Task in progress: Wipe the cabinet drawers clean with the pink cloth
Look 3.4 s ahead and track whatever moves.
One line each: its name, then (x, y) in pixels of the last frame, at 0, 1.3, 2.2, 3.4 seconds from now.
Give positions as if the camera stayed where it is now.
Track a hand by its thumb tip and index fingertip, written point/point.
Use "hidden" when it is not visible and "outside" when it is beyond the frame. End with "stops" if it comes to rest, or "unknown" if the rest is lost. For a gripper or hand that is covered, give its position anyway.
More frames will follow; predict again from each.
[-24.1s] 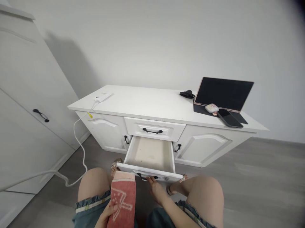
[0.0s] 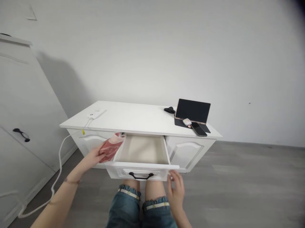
pink patterned cloth: hidden (148, 173) (140, 180) (139, 171)
right hand: (169, 177)/(168, 172) (177, 166)/(175, 169) (176, 165)/(176, 170) (174, 166)/(174, 168)

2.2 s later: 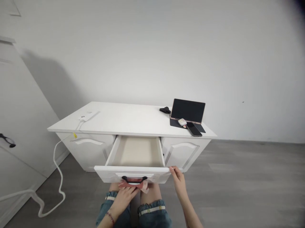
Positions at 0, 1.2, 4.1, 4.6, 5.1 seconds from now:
pink patterned cloth: (134, 184) (132, 176) hidden hidden (112, 189)
white drawer with black handle: hidden hidden (137, 158) (137, 167) (136, 183)
white drawer with black handle: (134, 175) (134, 172) (139, 144) stops
left hand: (128, 194)/(139, 188) (128, 186)/(140, 178) unknown
right hand: (170, 168)/(170, 173) (168, 169)/(168, 170) (142, 167)/(138, 159) (142, 182)/(139, 170) (140, 198)/(136, 188)

